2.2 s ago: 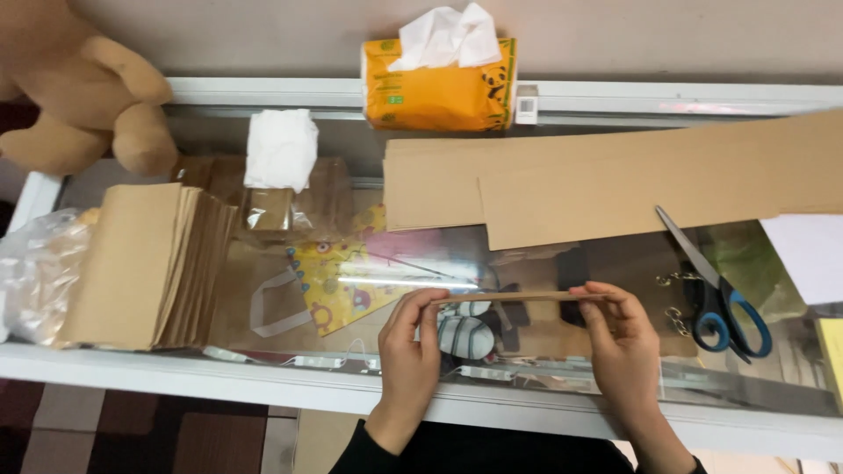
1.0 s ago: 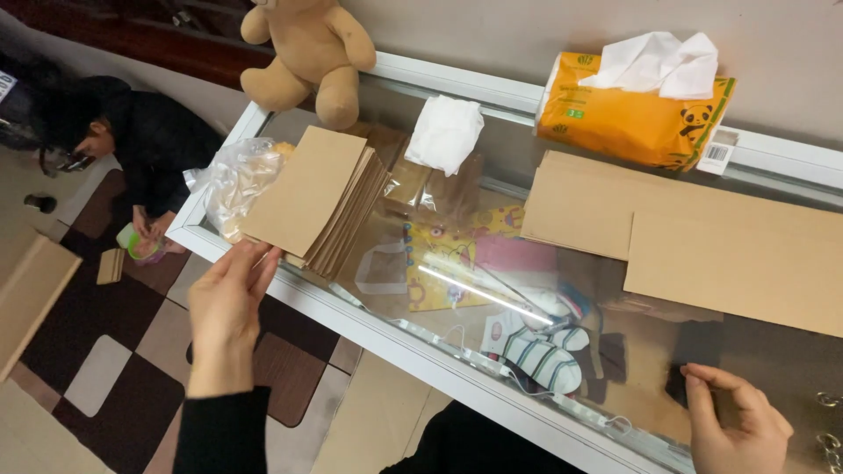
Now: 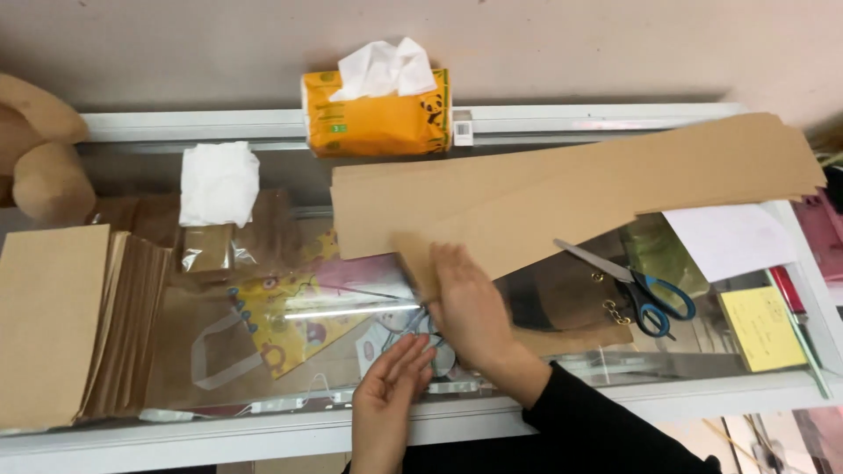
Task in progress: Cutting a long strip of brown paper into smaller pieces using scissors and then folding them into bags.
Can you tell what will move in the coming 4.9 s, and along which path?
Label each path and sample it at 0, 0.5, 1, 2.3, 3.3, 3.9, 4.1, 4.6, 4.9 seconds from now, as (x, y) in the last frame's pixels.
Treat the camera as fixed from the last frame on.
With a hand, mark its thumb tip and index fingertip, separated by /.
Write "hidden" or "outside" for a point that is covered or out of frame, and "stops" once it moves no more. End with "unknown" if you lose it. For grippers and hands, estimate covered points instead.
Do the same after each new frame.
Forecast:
short brown paper strip: (533, 226) (358, 304) (373, 336) (456, 370) (457, 377) stops
left hand: (414, 366)/(412, 337) (399, 389)/(376, 356) (368, 373)/(364, 348) (406, 341)/(420, 342) (407, 349)/(416, 344) (407, 350)/(416, 349) (407, 351)/(416, 351) (404, 342)/(409, 342) (434, 338)/(437, 340)
right hand: (433, 297)/(434, 247) (395, 374)/(383, 359) (429, 348)/(426, 346) (479, 317)/(468, 319) (482, 320)/(472, 325) (484, 323)/(472, 328) (483, 323)/(472, 328) (484, 324)/(477, 334) (506, 323)/(508, 278)

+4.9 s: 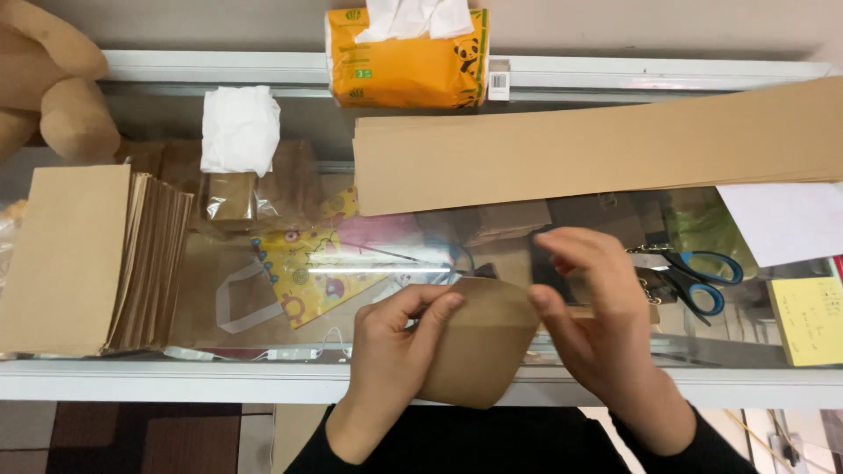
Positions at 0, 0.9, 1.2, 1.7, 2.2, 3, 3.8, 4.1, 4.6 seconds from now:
short brown paper strip: (477, 342) (439, 282) (443, 277) (449, 276) (447, 275) (447, 260) (440, 265) stops
left hand: (454, 299)/(457, 301) (481, 285)/(477, 245) (498, 292)/(491, 246) (401, 288)/(394, 241) (408, 325)/(378, 251) (416, 328)/(351, 242) (414, 346)/(371, 255) (414, 355)/(373, 256) (420, 351)/(368, 251)
right hand: (533, 289)/(540, 241) (504, 244)/(509, 253) (507, 240)/(515, 255) (511, 242)/(515, 257) (516, 239)/(528, 233) (367, 258)/(382, 259) (373, 285)/(385, 285) (386, 324)/(394, 319) (486, 270)/(521, 245)

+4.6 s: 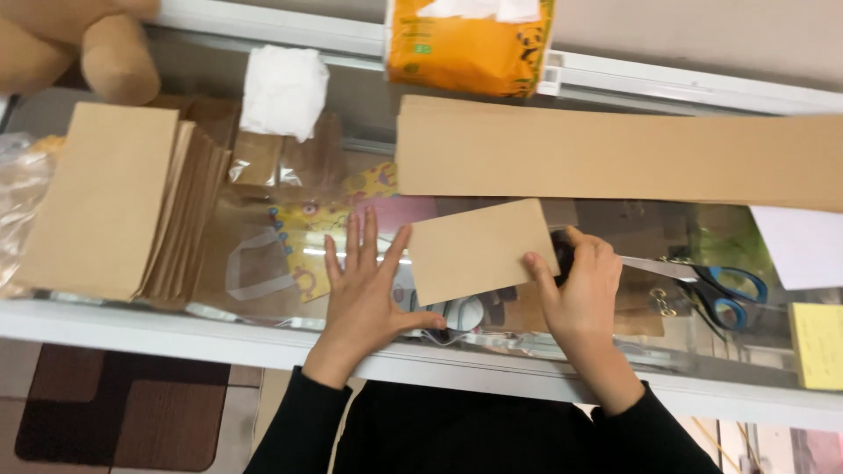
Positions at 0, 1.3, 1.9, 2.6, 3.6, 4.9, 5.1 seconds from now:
short brown paper strip: (481, 252) (485, 251) (413, 306) (469, 225) (463, 223) (448, 224) (449, 224)
blue and black scissors: (695, 279) (695, 279) (695, 279) (695, 279) (634, 321) (499, 307) (497, 307)
left hand: (455, 332)/(408, 228) (454, 314)/(405, 216) (431, 376)/(460, 318) (442, 251)/(442, 263) (446, 259)/(440, 250) (442, 263)/(438, 259) (441, 262)/(436, 257)
right hand: (524, 260)/(560, 239) (542, 261)/(554, 252) (558, 287)/(564, 291) (694, 265)/(681, 243) (647, 370)/(629, 331) (514, 336)/(482, 328) (513, 334)/(485, 332)

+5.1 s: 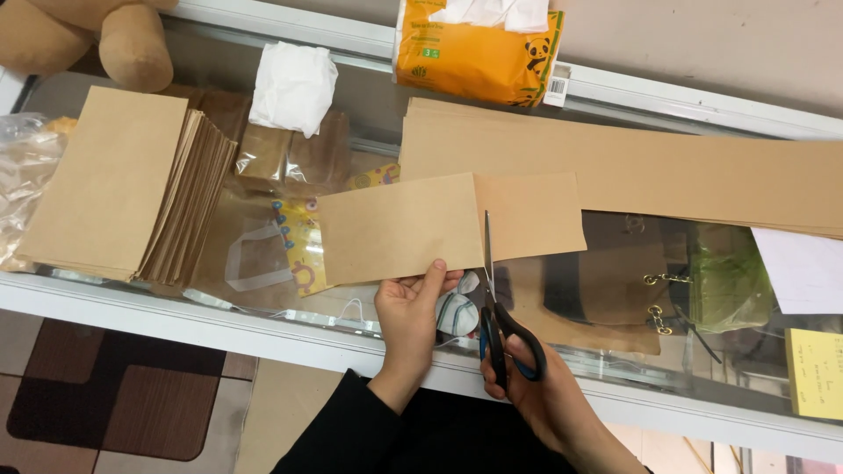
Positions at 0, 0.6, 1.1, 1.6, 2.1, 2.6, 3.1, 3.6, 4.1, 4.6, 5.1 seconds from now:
short brown paper strip: (450, 224) (450, 220) (434, 224) (421, 223) (422, 223) (424, 223) (430, 226) (425, 226) (427, 229) (420, 231) (381, 240)
blue and black scissors: (494, 309) (492, 310) (481, 316) (477, 319) (474, 319) (474, 319) (478, 305) (474, 295) (477, 288) stops
left hand: (440, 261)/(436, 256) (436, 258)/(435, 259) (447, 254)/(460, 275) (448, 249)/(469, 270) (446, 248)/(467, 273) (447, 249)/(454, 290) (454, 256)/(462, 289) (452, 255)/(456, 294) (457, 259)/(468, 298) (455, 260)/(466, 300) (454, 260)/(471, 291)
right hand: (508, 337)/(480, 334) (502, 340)/(487, 345) (495, 352)/(473, 328) (497, 363)/(471, 321) (490, 364)/(468, 324) (486, 360)/(465, 329) (494, 342)/(477, 339) (491, 332)/(468, 320) (492, 321)/(469, 314) (485, 325)/(469, 314) (483, 324)/(469, 310)

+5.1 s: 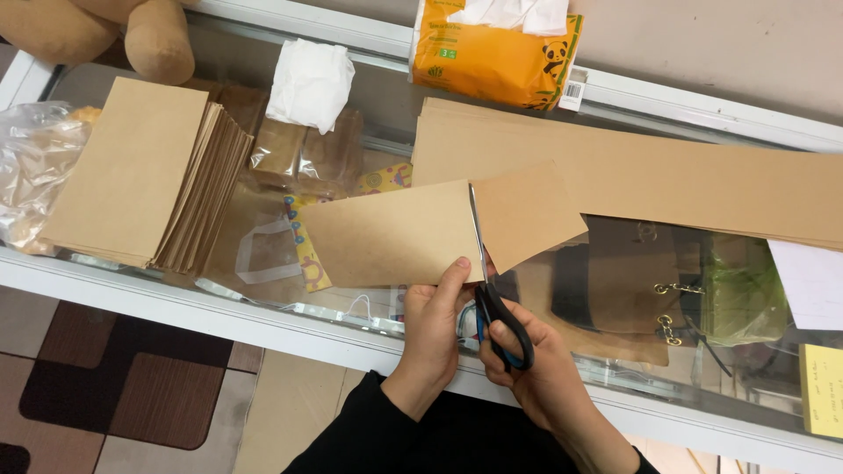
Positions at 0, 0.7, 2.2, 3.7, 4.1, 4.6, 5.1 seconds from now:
short brown paper strip: (395, 237) (363, 243) (486, 210) (105, 153) (129, 157) (141, 163) (141, 163)
small brown paper piece: (529, 215) (529, 215) (524, 189) (100, 147) (125, 151) hidden hidden
blue and black scissors: (486, 286) (501, 297) (776, 292) stops
long brown paper strip: (664, 178) (664, 178) (664, 178) (664, 178) (664, 178) (664, 178) (695, 185)
left hand: (467, 260)/(483, 291) (423, 255)/(429, 255) (429, 213)/(410, 187) (61, 236)/(51, 232) (73, 232)/(82, 235) (223, 237)/(237, 235) (467, 236)/(469, 227)
right hand: (493, 325)/(479, 310) (506, 341)/(498, 301) (536, 234)/(570, 210) (565, 272)/(560, 265) (561, 278)/(551, 273) (560, 245)/(570, 216) (578, 210)/(578, 192)

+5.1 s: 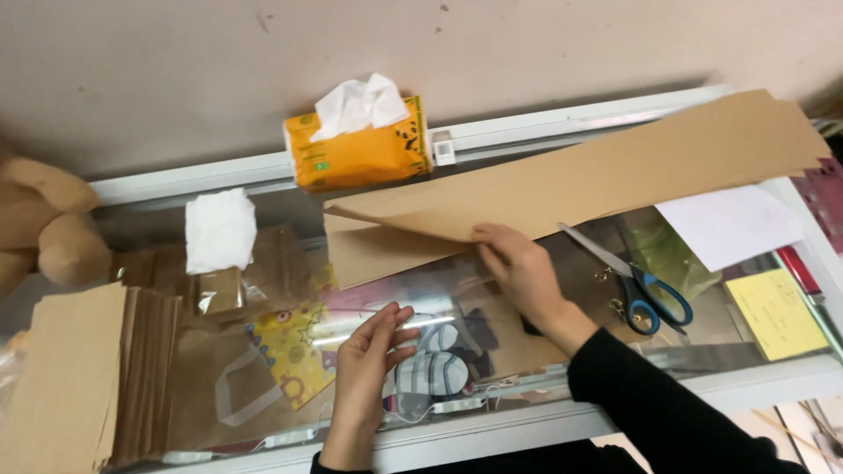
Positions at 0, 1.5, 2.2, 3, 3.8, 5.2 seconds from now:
long brown paper strip: (573, 187) (315, 313) (385, 289) stops
left hand: (389, 316)/(395, 303) (216, 351)/(194, 312) (435, 314)/(442, 281) (443, 314)/(452, 282) stops
right hand: (479, 252)/(472, 237) (558, 276)/(570, 246) (536, 254)/(552, 233) (544, 267)/(543, 239) (533, 270)/(541, 240) (530, 265)/(539, 242)

